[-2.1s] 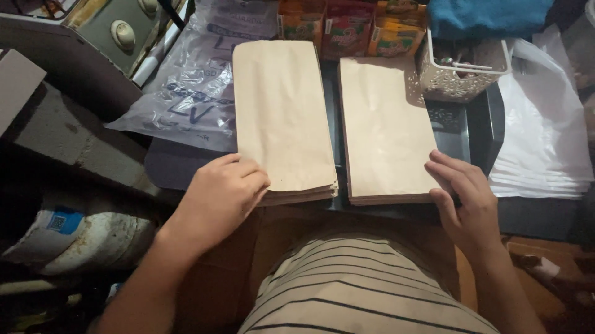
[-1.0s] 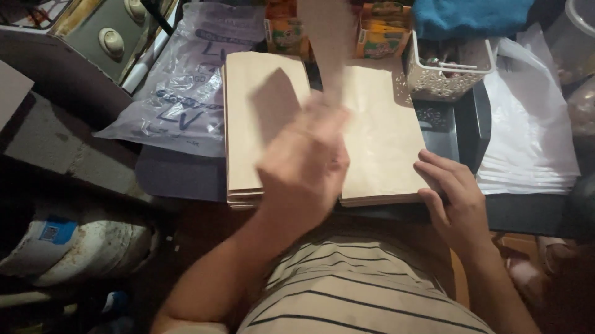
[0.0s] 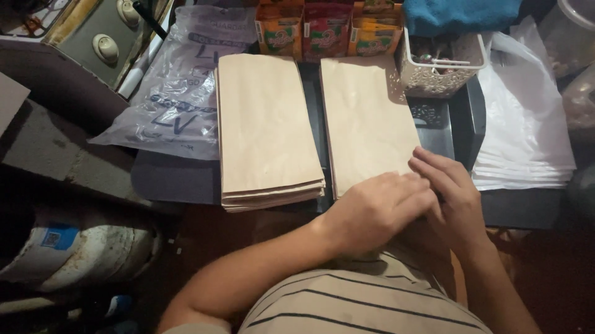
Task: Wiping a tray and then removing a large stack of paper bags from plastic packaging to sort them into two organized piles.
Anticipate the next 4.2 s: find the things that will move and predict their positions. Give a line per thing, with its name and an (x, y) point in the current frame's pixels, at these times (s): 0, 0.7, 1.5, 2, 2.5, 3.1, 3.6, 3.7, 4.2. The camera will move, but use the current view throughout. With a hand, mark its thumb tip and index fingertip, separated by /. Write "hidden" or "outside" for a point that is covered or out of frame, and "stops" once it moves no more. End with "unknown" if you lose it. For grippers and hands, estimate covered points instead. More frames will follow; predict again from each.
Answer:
brown paper bag: (268, 122) (268, 122) (267, 112) (241, 82) (371, 126) stops
left hand: (417, 205)/(426, 199) (254, 200)/(256, 168) (239, 166)/(245, 165) (272, 125)/(237, 106) (406, 183)/(417, 166) (294, 203)/(294, 156) (257, 208)/(256, 179) (255, 201)/(255, 181) (244, 192)/(252, 183)
right hand: (424, 180)/(413, 160) (415, 181)/(411, 160) (415, 180)/(412, 159) (416, 180)/(413, 158) (415, 187)/(436, 150) (419, 183)/(414, 159) stops

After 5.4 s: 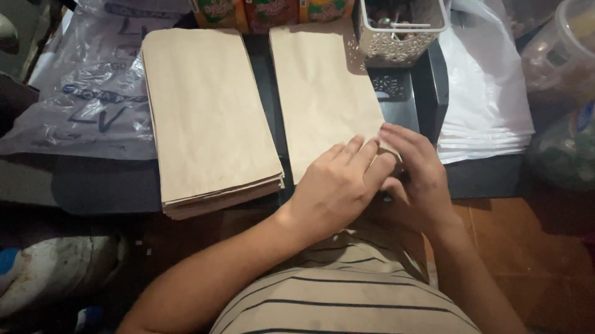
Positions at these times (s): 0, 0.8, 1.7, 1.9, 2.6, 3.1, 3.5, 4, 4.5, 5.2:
brown paper bag: (208, 109) (208, 109) (203, 106) (205, 111) (311, 110) (324, 102) (326, 104) (326, 104) (326, 104) hidden
brown paper bag: hidden hidden hidden hidden (205, 111) (205, 111) (205, 111) (205, 111) (202, 96) (320, 77)
left hand: (390, 175)/(383, 163) (194, 204)/(199, 175) (191, 179)/(186, 192) (196, 189)/(187, 196) (340, 173)/(344, 159) (369, 175)/(379, 163) (231, 185)/(227, 150) (214, 203)/(208, 165) (195, 178)/(206, 170) (355, 151)/(332, 160)
right hand: (384, 173)/(387, 133) (372, 171)/(372, 143) (371, 172)/(372, 144) (371, 171)/(372, 144) (372, 172)/(376, 145) (388, 180)/(375, 136) (381, 168)/(370, 142) (380, 169)/(372, 142) (381, 169)/(372, 143) (373, 174)/(375, 141)

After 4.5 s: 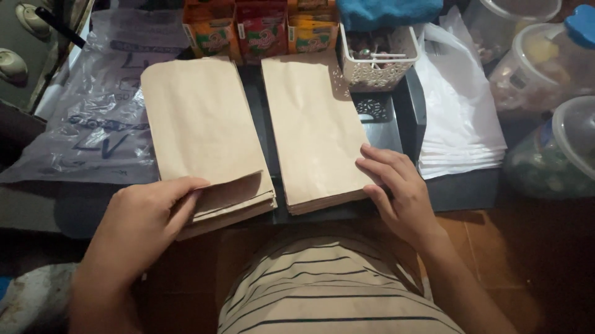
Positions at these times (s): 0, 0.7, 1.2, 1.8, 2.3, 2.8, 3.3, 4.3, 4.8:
brown paper bag: (202, 123) (306, 105) (311, 126) (315, 128) (315, 128) (315, 128) (315, 128) hidden hidden
brown paper bag: hidden (204, 139) (204, 139) (211, 129) (214, 125) (214, 129) (181, 122) (319, 128) (324, 127)
left hand: (194, 198)/(205, 191) (341, 169)/(320, 178) (360, 192)/(370, 153) (198, 231)/(219, 170) (204, 209)/(194, 196) (198, 203)/(191, 204) (122, 173)/(138, 160) (377, 192)/(394, 177) (323, 192)/(328, 181)
right hand: (367, 184)/(358, 161) (361, 190)/(361, 159) (357, 193)/(359, 159) (349, 199)/(358, 162) (349, 198)/(358, 162) (348, 199)/(358, 162) (350, 200)/(360, 163) (355, 199)/(375, 144) unknown

